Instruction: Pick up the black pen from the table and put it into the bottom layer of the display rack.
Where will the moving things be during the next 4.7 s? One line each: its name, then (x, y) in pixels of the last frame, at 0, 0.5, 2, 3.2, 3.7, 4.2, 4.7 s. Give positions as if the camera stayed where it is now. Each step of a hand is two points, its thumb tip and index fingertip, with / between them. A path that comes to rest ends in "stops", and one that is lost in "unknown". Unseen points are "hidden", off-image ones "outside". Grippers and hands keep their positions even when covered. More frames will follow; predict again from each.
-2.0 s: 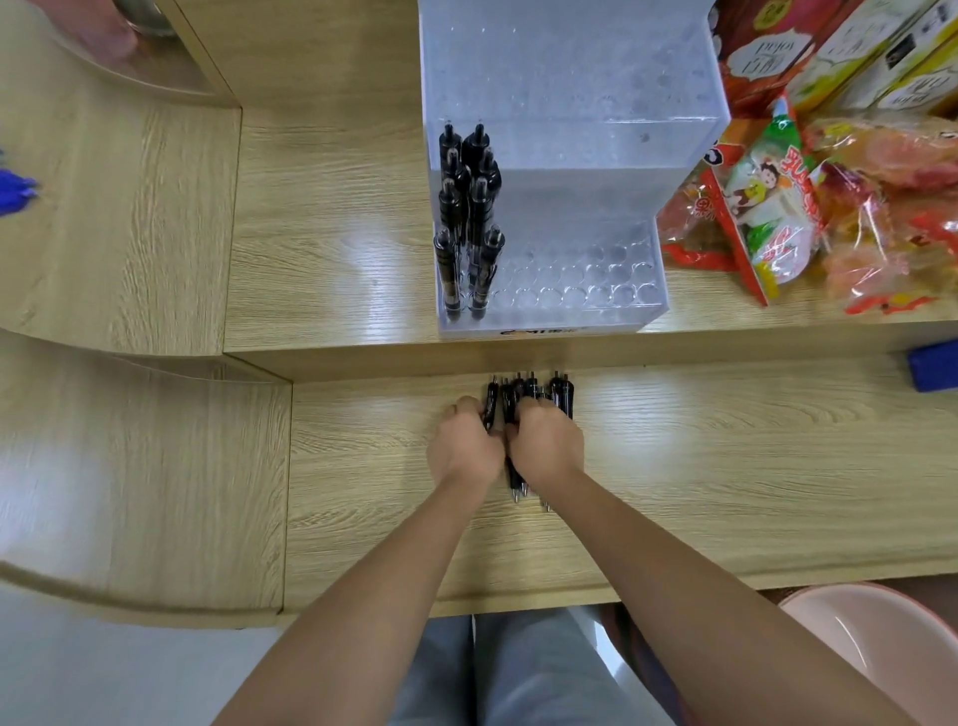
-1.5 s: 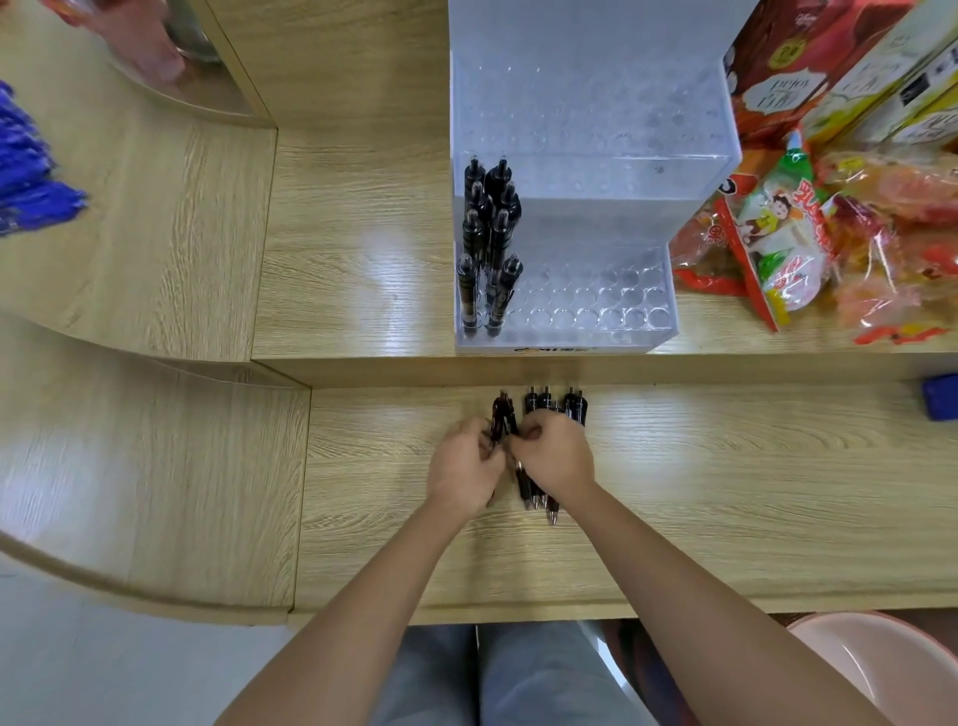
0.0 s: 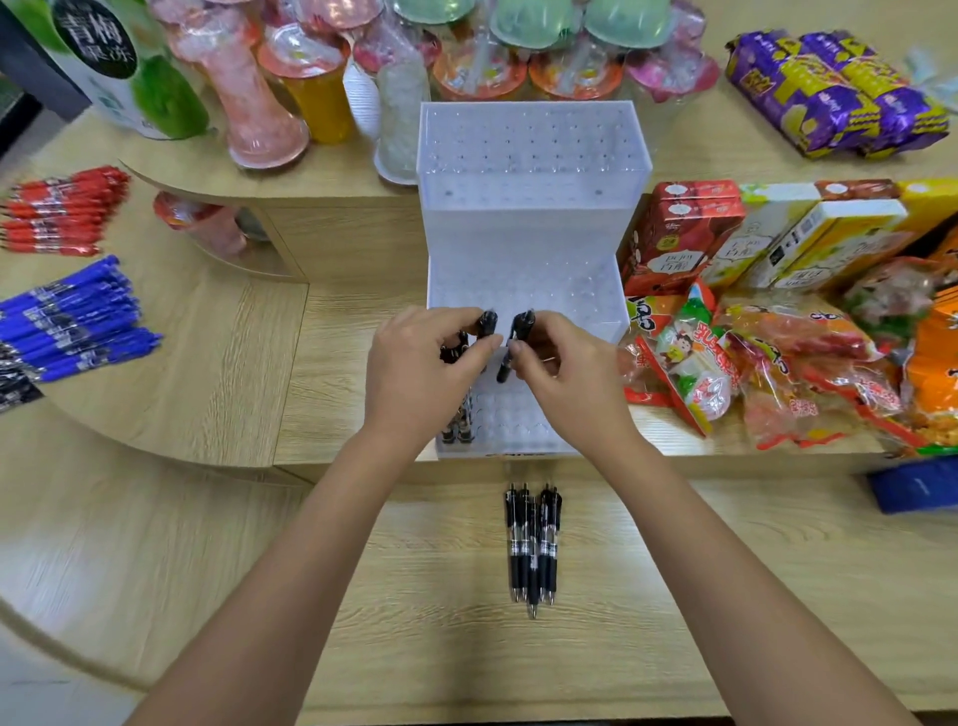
black pen: (482, 332) (482, 351) stops
black pen: (515, 344) (507, 351) (499, 356) stops
black pen: (512, 542) (512, 542) (513, 524) (500, 413) (495, 356) stops
black pen: (554, 542) (554, 542) (555, 531) (557, 398) (521, 365) (510, 367) (510, 369)
left hand: (496, 332)/(489, 323) (496, 336)/(494, 321) (520, 522)/(498, 513) (502, 416)/(490, 384) (500, 367)/(486, 344) (496, 361)/(486, 343) (492, 369)/(491, 339)
right hand: (515, 341)/(516, 330) (507, 348)/(509, 330) (551, 520)/(562, 518) (561, 381)/(562, 372) (521, 359)/(526, 344) (508, 363)/(511, 351) (507, 363)/(510, 350)

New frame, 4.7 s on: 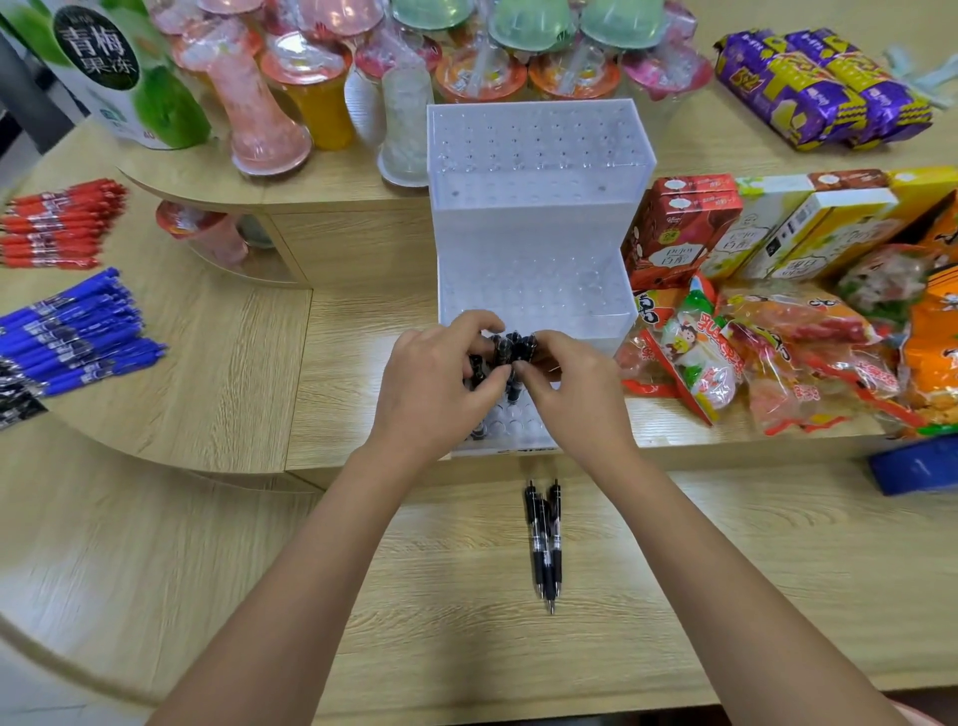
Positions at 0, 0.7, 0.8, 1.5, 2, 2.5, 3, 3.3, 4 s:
black pen: (534, 539) (534, 539) (534, 539) (534, 539) (541, 501) (545, 494) (500, 395) (499, 366) (489, 363)
black pen: (557, 537) (557, 537) (557, 537) (557, 537) (559, 530) (569, 516) (567, 386) (539, 376) (525, 377)
left hand: (507, 363)/(505, 334) (503, 349)/(497, 342) (505, 347)/(495, 336) (534, 523)/(522, 511) (536, 508)/(527, 505) (541, 501)/(542, 484) (502, 402)/(492, 375) (506, 371)/(495, 347) (497, 364)/(488, 338)
right hand: (519, 358)/(522, 346) (518, 362)/(521, 349) (521, 364)/(523, 348) (570, 498)/(569, 497) (550, 508)/(557, 507) (564, 495)/(566, 482) (574, 383)/(572, 355) (545, 373)/(546, 346) (525, 383)/(522, 359)

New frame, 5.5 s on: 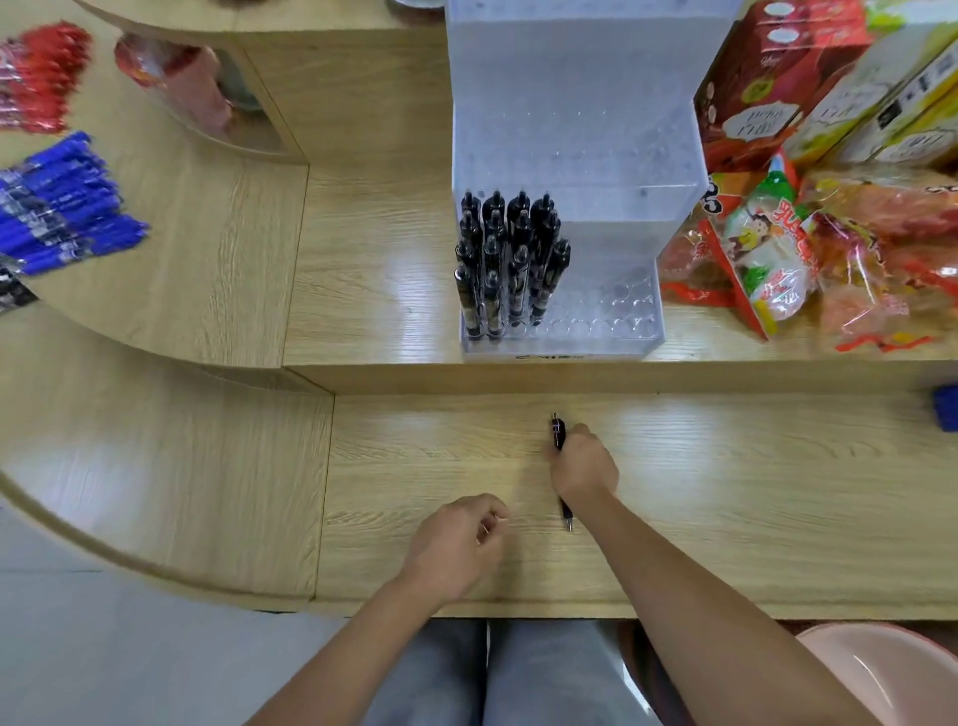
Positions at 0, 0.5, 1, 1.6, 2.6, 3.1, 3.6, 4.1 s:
black pen: (561, 472) (588, 325) (537, 287) (528, 299) hidden hidden hidden hidden
left hand: (501, 520)/(507, 509) (476, 497)/(487, 487) (448, 503)/(460, 490) (399, 524)/(413, 508) outside outside outside outside
right hand: (550, 437)/(567, 445) (593, 327)/(596, 310) (531, 301)/(538, 289) (511, 381)/(509, 371) (72, 605)/(88, 598) (13, 481)/(32, 478) outside outside

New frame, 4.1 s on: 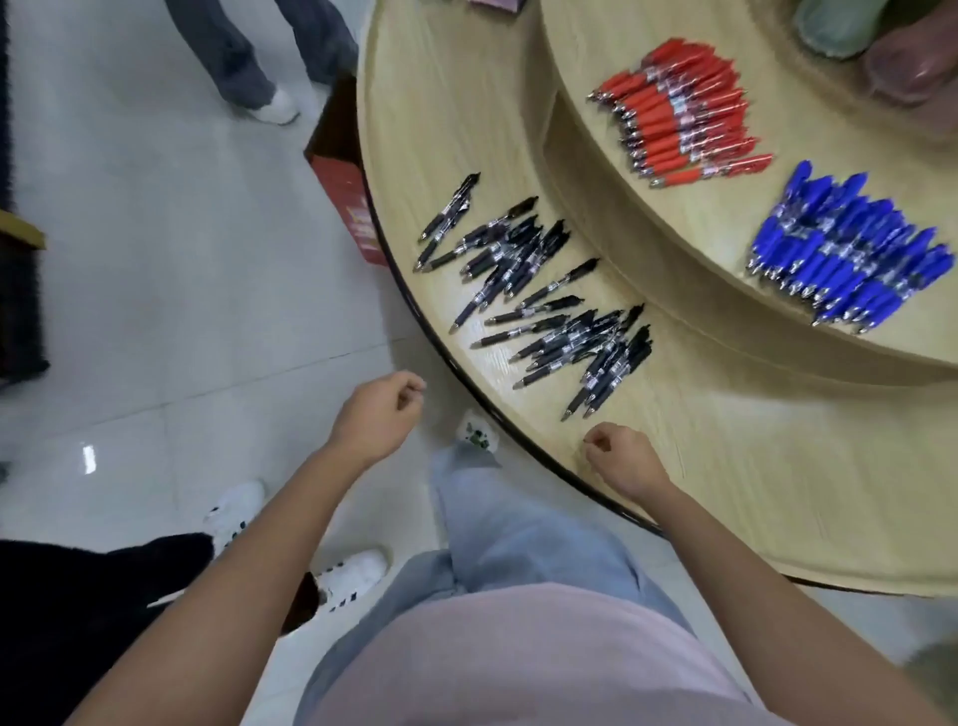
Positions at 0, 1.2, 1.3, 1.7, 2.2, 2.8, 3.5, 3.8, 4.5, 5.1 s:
bunch of black pens: (476, 232) (493, 238) (494, 238) (507, 247) (501, 238) (493, 239) (512, 241) (501, 278) (480, 332) (608, 332)
bunch of black pens: (599, 356) (585, 349) (585, 349) (583, 339) (581, 335) (581, 325) (593, 327) (571, 327) (520, 356) (652, 402)
left hand: (415, 394)/(422, 386) (501, 254)/(484, 208) (500, 257)/(484, 213) (499, 259)/(495, 236) (511, 246)/(499, 237) (509, 245)/(483, 241) (516, 252)/(497, 253) (522, 284)/(519, 290) (496, 347)/(497, 344) (626, 361)/(617, 355)
right hand: (592, 444)/(585, 445) (571, 328)/(632, 370) (565, 327)/(627, 366) (554, 320)/(609, 349) (571, 325)/(584, 339) (568, 324)/(584, 331) (579, 319)/(593, 320) (554, 316)/(564, 314) (493, 352)/(497, 346) (623, 385)/(636, 395)

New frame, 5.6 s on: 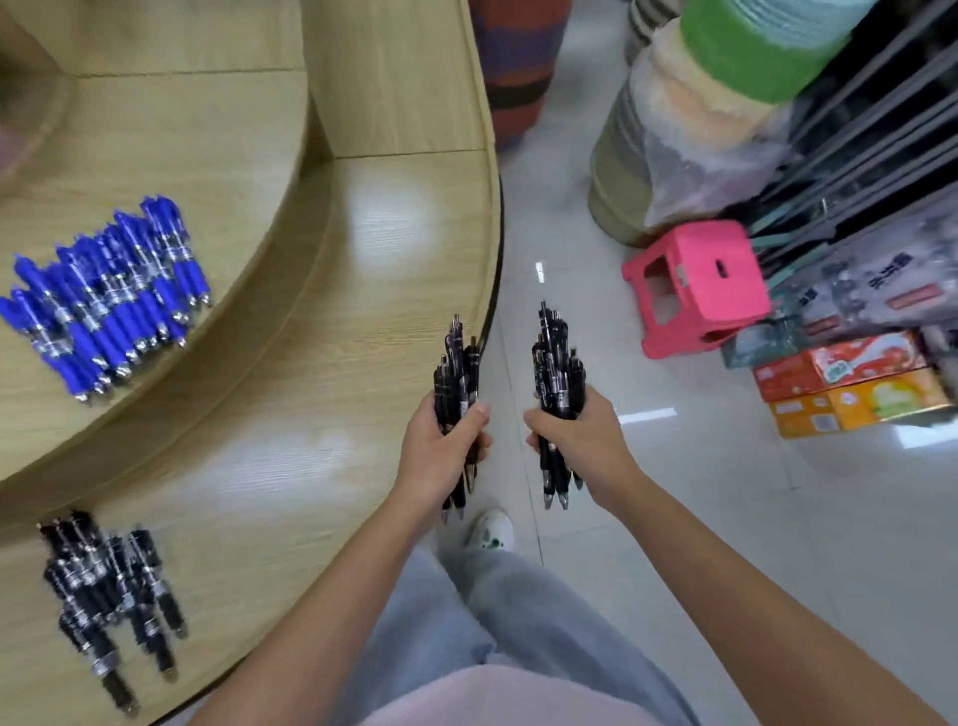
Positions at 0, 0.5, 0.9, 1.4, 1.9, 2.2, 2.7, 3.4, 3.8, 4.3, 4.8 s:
bunch of black pens: (457, 404) (550, 141) outside outside outside outside outside outside stops
bunch of black pens: (557, 404) (626, 173) (656, 40) outside outside outside outside outside stops
black pen: hidden hidden hidden hidden hidden hidden hidden (377, 53) outside outside outside
black pen: hidden hidden hidden hidden hidden hidden hidden (377, 3) outside outside outside
left hand: (484, 403)/(476, 408) (537, 206)/(529, 218) (551, 31)/(546, 43) outside outside/(398, 1) (368, 21)/(369, 40) (368, 27)/(371, 47) (370, 30)/(370, 51) outside outside outside
right hand: (528, 418)/(544, 408) (594, 223)/(606, 208) (621, 110)/(629, 97) outside outside (373, 14)/(374, 14) (371, 15)/(370, 17) (377, 4)/outside outside outside outside

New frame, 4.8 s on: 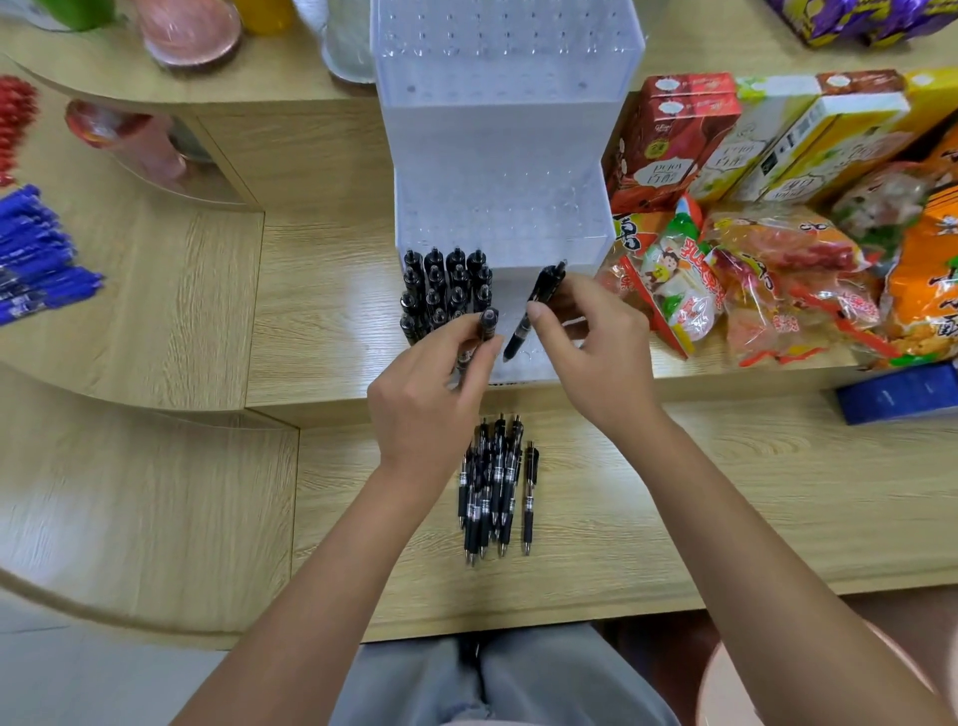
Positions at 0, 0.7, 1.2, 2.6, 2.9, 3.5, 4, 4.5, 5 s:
black pen: (534, 310) (511, 337) stops
black pen: (463, 488) (463, 488) (463, 488) (462, 461) (459, 458) (484, 418) (502, 209) (493, 208) (500, 248)
black pen: (528, 497) (528, 497) (528, 497) (533, 492) (533, 485) (552, 413) (574, 208) (539, 236) (527, 265)
left hand: (489, 338)/(472, 321) (490, 357)/(467, 369) (498, 351)/(464, 350) (466, 437)/(445, 427) (464, 440)/(453, 430) (497, 406)/(488, 371) (492, 172)/(466, 135) (499, 205)/(484, 185) (513, 238)/(508, 240)
right hand: (537, 300)/(538, 299) (515, 342)/(510, 334) (513, 343)/(511, 331) (528, 469)/(537, 472) (527, 462)/(534, 452) (564, 388)/(565, 375) (596, 186)/(587, 169) (548, 224)/(549, 217) (532, 262)/(537, 250)

